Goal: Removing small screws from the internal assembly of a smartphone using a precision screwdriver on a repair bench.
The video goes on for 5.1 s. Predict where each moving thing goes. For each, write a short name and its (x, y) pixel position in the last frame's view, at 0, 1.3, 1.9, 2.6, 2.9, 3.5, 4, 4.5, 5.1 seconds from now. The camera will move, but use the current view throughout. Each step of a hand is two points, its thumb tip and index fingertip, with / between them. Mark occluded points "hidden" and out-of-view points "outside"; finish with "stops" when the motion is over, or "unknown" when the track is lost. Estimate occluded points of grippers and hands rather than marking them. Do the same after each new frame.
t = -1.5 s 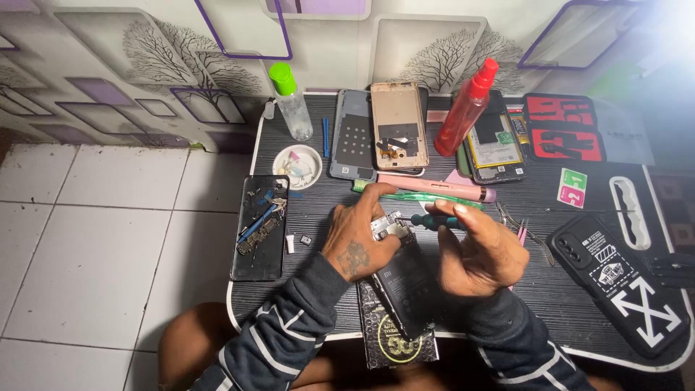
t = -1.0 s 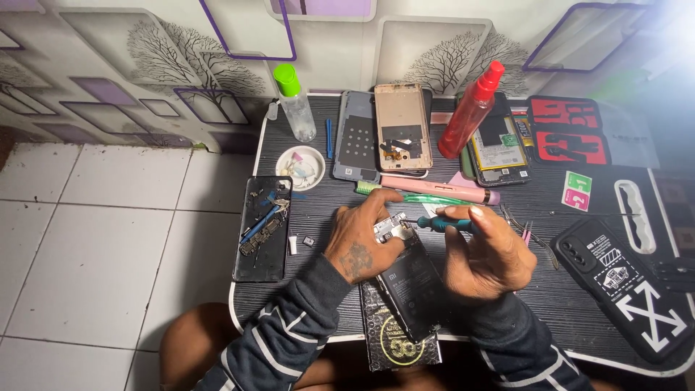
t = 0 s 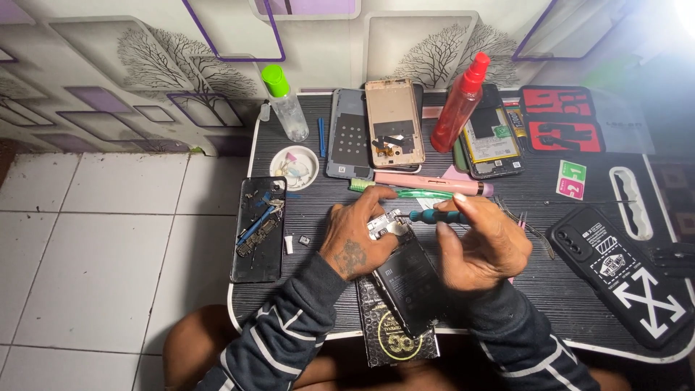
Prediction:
blue precision screwdriver: (437, 216) (435, 207) (433, 206) (428, 200) (428, 204) (426, 205) (430, 204) (455, 200) (451, 179)
right hand: (430, 220)/(454, 203) (451, 201)/(462, 186) (436, 195)/(455, 178) (442, 191)/(452, 173) (443, 191)/(455, 176) (436, 193)/(453, 178) (441, 194)/(457, 177) (458, 196)/(510, 167) (435, 202)/(427, 186)

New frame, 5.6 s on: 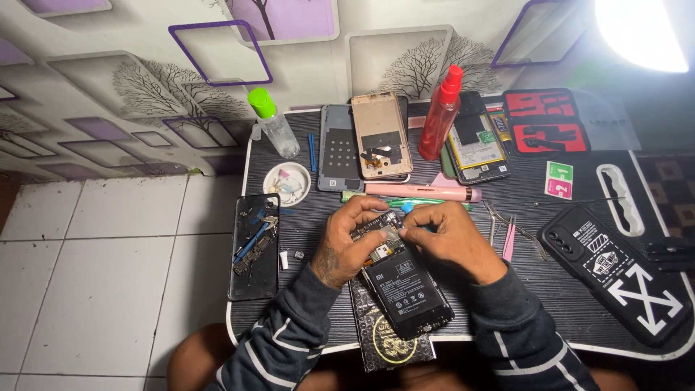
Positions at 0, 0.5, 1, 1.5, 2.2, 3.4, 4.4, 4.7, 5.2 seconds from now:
blue precision screwdriver: (409, 209) (401, 213) (399, 215) (399, 213) (400, 213) (398, 214) (400, 214) (405, 208) (472, 184)
left hand: (382, 232)/(388, 204) (380, 225)/(387, 218) (378, 227)/(386, 222) (380, 229)/(390, 215) (385, 223)/(387, 212) (343, 207)/(345, 204) (351, 199)/(359, 205) (393, 228)/(393, 207) (390, 229)/(389, 213)
right hand: (401, 233)/(401, 241) (395, 235)/(398, 247) (394, 235)/(400, 250) (396, 234)/(403, 250) (397, 235)/(404, 250) (399, 233)/(406, 245) (397, 234)/(403, 246) (396, 237)/(395, 239) (469, 181)/(502, 140)

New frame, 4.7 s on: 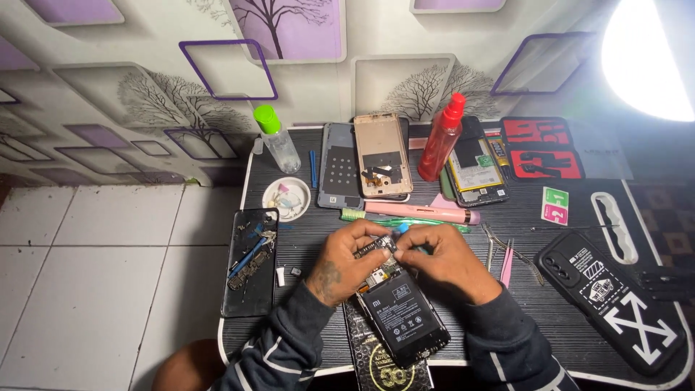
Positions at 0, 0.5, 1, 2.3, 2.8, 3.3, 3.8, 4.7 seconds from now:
blue precision screwdriver: (404, 229) (471, 209) (459, 223) (439, 223) (419, 227) (418, 228) (421, 222) (426, 220)
left hand: (391, 249)/(392, 228) (388, 250)/(388, 234) (389, 249)/(390, 235) (394, 250)/(389, 242) (393, 249)/(393, 236) stops
right hand: (394, 258)/(393, 260) (469, 206)/(501, 167) (473, 212)/(494, 190) (443, 219)/(467, 200) (410, 228)/(425, 203) (411, 231)/(425, 197) (415, 222)/(429, 193) (433, 221)/(442, 185)

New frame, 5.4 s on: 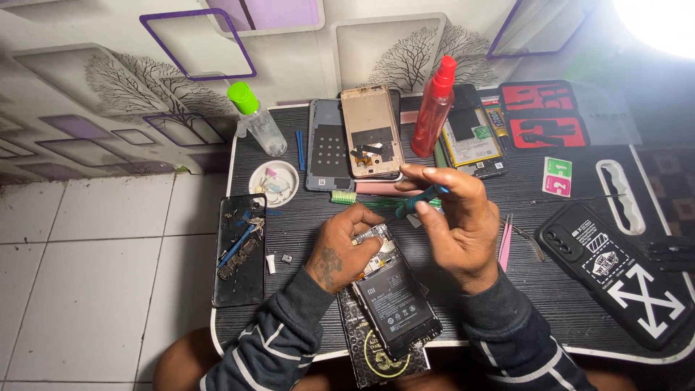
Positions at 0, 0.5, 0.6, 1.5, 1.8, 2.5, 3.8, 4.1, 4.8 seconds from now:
blue precision screwdriver: (417, 200) (424, 200) (420, 202) (423, 199) (429, 195) (441, 193) (395, 214) stops
right hand: (418, 203)/(429, 170) (426, 200)/(442, 158) (422, 203)/(433, 167) (426, 203)/(440, 160) (433, 201)/(462, 147) (447, 194)/(506, 143) (386, 235)/(383, 236) stops

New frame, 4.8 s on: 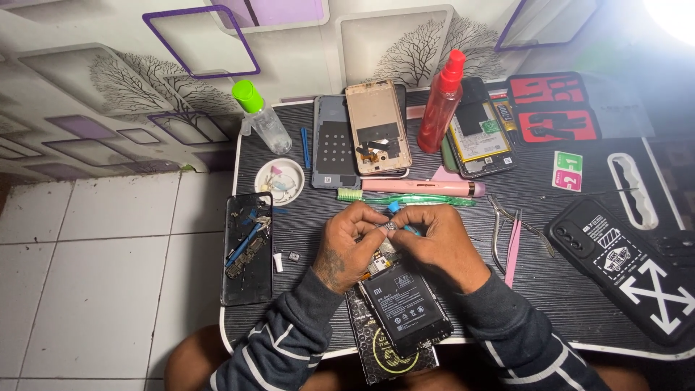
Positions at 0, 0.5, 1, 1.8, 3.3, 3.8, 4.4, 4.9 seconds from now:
blue precision screwdriver: (397, 213) (396, 212) (394, 210) (394, 209) (392, 213) (396, 213) (428, 191) (487, 194)
right hand: (389, 232)/(388, 234) (395, 230)/(392, 240) (395, 228)/(393, 241) (395, 230)/(393, 241) (393, 236)/(390, 239) (396, 236)/(395, 238) (430, 212)/(414, 213) (483, 195)/(536, 153)

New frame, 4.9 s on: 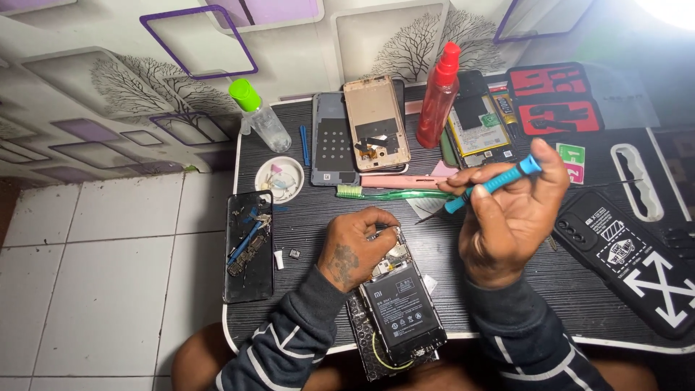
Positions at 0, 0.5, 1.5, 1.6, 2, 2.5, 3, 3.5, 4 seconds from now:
blue precision screwdriver: (486, 188) (461, 218) (441, 223) (442, 223) (438, 223) (422, 202) (421, 204) (417, 200) (415, 201)
opened smartphone with exposed black battery: (399, 294) (399, 295) (397, 297) (397, 297) (398, 297) (396, 281) stops
left hand: (391, 231)/(398, 226) (391, 231)/(399, 224) (390, 231)/(399, 224) (390, 231)/(399, 224) (391, 231)/(400, 224) (390, 216)/(398, 209) stops
right hand: (482, 189)/(536, 145) (466, 211)/(497, 198) (444, 216)/(464, 206) (443, 217)/(463, 207) (439, 216)/(459, 206) (435, 203)/(437, 179) (411, 207)/(425, 186) (418, 194)/(418, 176) (415, 192)/(418, 174)

